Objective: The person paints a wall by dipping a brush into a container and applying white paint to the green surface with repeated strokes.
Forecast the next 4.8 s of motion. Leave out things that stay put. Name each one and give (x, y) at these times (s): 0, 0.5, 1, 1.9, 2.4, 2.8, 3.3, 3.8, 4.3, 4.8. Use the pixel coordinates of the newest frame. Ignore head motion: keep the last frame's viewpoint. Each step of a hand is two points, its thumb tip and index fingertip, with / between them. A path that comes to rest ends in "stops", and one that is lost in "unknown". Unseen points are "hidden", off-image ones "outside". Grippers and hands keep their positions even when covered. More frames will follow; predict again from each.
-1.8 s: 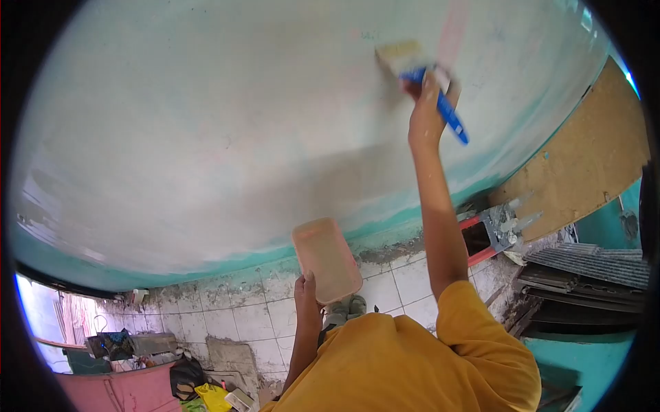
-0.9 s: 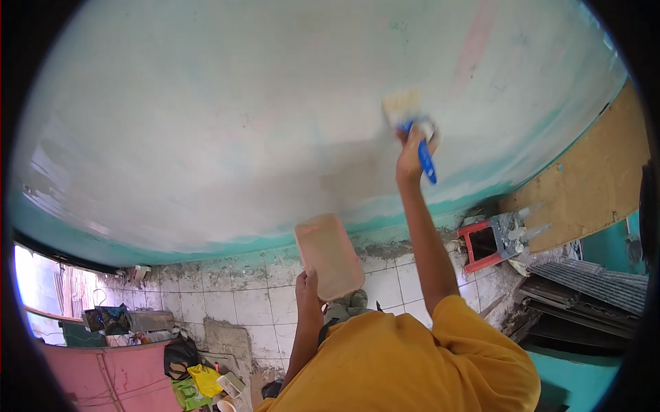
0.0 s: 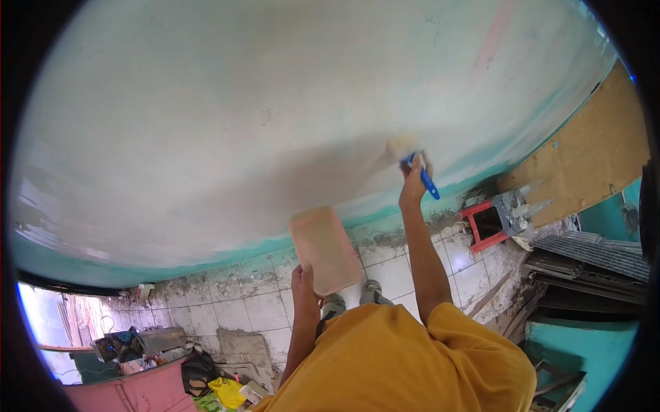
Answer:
paintbrush with blue handle: (412, 163) (451, 92) (416, 143) (368, 193) (306, 254) (313, 251) (340, 222) (419, 99) (423, 121) (406, 148)
pink plastic paint container: (325, 250) (307, 254) (297, 256) (293, 250) (285, 251) (278, 251) (286, 252) (293, 254) stops
left hand: (305, 263)/(312, 261) (286, 265)/(293, 262) (276, 267)/(284, 264) (271, 264)/(279, 258) (271, 269)/(272, 257) (263, 268)/(266, 259) (274, 269)/(270, 258) (274, 269)/(276, 260) stops
right hand: (418, 155)/(423, 151) (457, 88)/(461, 81) (417, 134)/(421, 133) (370, 179)/(373, 179) (296, 244)/(309, 250) (305, 233)/(313, 245) (336, 204)/(340, 217) (428, 94)/(433, 97) (430, 112)/(429, 118) (416, 145)/(415, 145)

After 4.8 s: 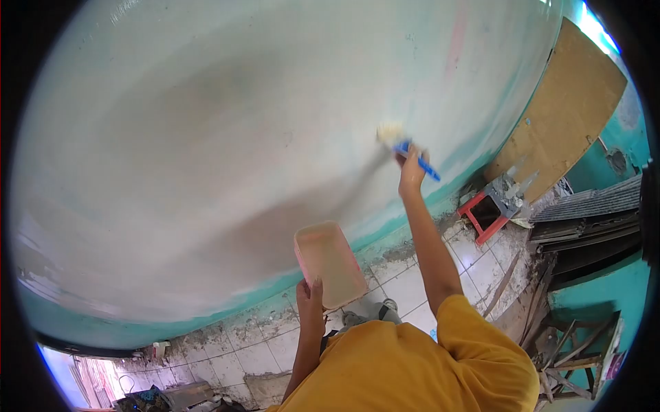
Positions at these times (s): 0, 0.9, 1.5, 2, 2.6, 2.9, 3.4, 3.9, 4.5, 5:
paintbrush with blue handle: (406, 150) (389, 168) (384, 131) (370, 107) (363, 179) (363, 113) (367, 197) (362, 149) (360, 205) (336, 268)
pink plastic paint container: (330, 265) (332, 271) (328, 270) (324, 271) (319, 272) (320, 275) (315, 279) (316, 279) (306, 270) (309, 270)
left hand: (315, 279)/(314, 277) (317, 285)/(315, 283) (313, 285)/(313, 283) (309, 286)/(309, 283) (305, 288)/(305, 285) (307, 291)/(306, 288) (303, 296)/(301, 292) (302, 295)/(302, 291) (292, 289)/(293, 283) (302, 289)/(296, 282)
right hand: (414, 145)/(413, 146) (394, 156)/(396, 160) (394, 128)/(399, 127) (370, 94)/(376, 97) (364, 169)/(369, 174) (366, 106)/(372, 106) (369, 189)/(372, 192) (367, 145)/(372, 145) (363, 194)/(365, 200) (327, 262)/(338, 264)

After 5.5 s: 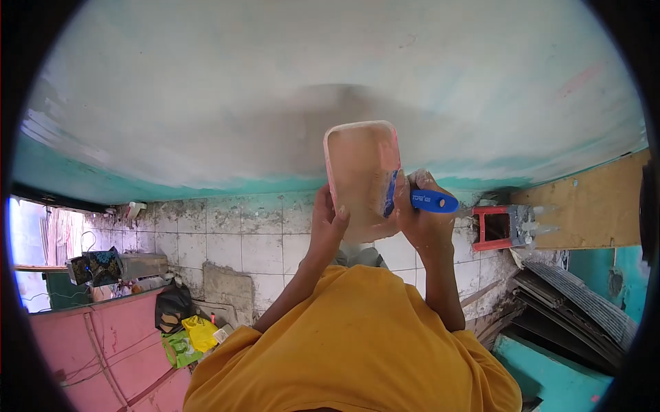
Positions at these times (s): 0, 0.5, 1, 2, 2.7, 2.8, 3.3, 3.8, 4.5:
paintbrush with blue handle: (404, 196) (402, 212) (445, 225) (393, 191) (414, 106) (429, 65) (401, 100) (412, 94) (411, 41)
pink plastic paint container: (358, 180) (360, 180) (381, 206) (331, 208) (295, 197) (291, 199) (288, 208) (293, 216) (245, 195)
right hand: (400, 180)/(410, 193) (400, 194)/(408, 207) (447, 210)/(445, 221) (396, 172)/(398, 185) (428, 90)/(419, 97) (439, 58)/(436, 59) (413, 90)/(405, 88) (422, 91)/(429, 83) (423, 42)/(434, 40)

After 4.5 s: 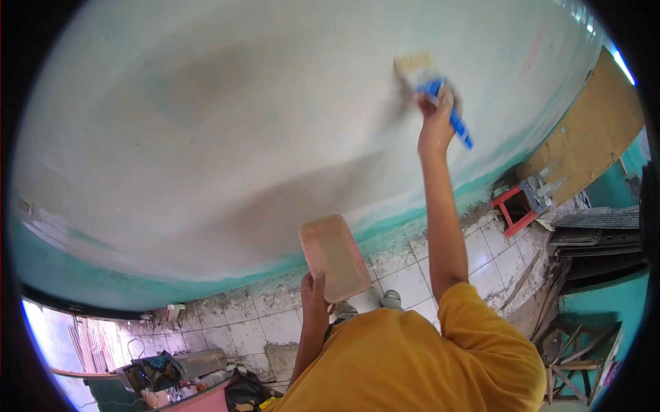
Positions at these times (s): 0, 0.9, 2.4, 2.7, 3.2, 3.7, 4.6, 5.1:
paintbrush with blue handle: (433, 93) (397, 178) (389, 183) (390, 149) (369, 190) (350, 105) (351, 168) (355, 238)
pink plastic paint container: (334, 257) (311, 259) (306, 260) (301, 261) stops
left hand: (318, 271)/(320, 268) (292, 267)/(297, 264) (289, 275)/(297, 265) (282, 274)/(291, 266) (277, 280)/(286, 269) (276, 278)/(288, 271) (279, 285)/(283, 275) (289, 283)/(287, 273)
right hand: (445, 92)/(445, 85) (404, 175)/(404, 172) (395, 179)/(397, 176) (393, 140)/(397, 139) (374, 186)/(379, 182) (356, 105)/(370, 92) (355, 165)/(364, 159) (359, 232)/(362, 230)

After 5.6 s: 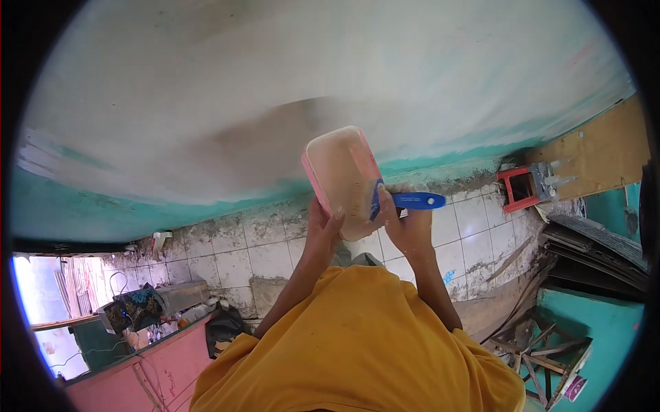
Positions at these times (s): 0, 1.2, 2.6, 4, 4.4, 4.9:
paintbrush with blue handle: (390, 200) (438, 242) (358, 59) outside (344, 117) outside
pink plastic paint container: (343, 182) (377, 228) (239, 209) (243, 218) stops
left hand: (340, 210)/(330, 190) (375, 256)/(362, 234) (231, 233)/(234, 217) (229, 239)/(237, 227) (228, 238)/(237, 224) (229, 239)/(239, 222)
right hand: (384, 194)/(385, 193) (435, 241)/(433, 234) (369, 60)/(372, 61) outside (354, 108)/(354, 112) outside

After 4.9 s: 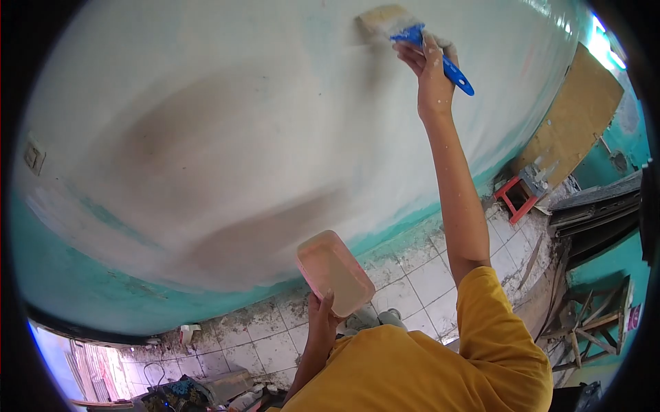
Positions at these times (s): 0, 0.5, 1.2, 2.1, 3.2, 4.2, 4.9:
paintbrush with blue handle: (415, 40) (395, 161) (398, 168) (399, 180) (449, 250) (414, 182) (349, 66)
pink plastic paint container: (335, 273) (331, 272) (325, 273) (325, 255) (374, 276) (319, 293) (260, 294)
left hand: (329, 293)/(327, 280) (327, 292)/(325, 281) (314, 290)/(320, 284) (316, 277)/(318, 272) (385, 300)/(362, 289) (321, 319)/(312, 307) (258, 318)/(257, 306)
right hand: (429, 40)/(422, 40) (400, 153)/(400, 158) (407, 164)/(404, 165) (408, 161)/(406, 175) (453, 235)/(444, 246) (425, 173)/(419, 177) (350, 68)/(356, 52)

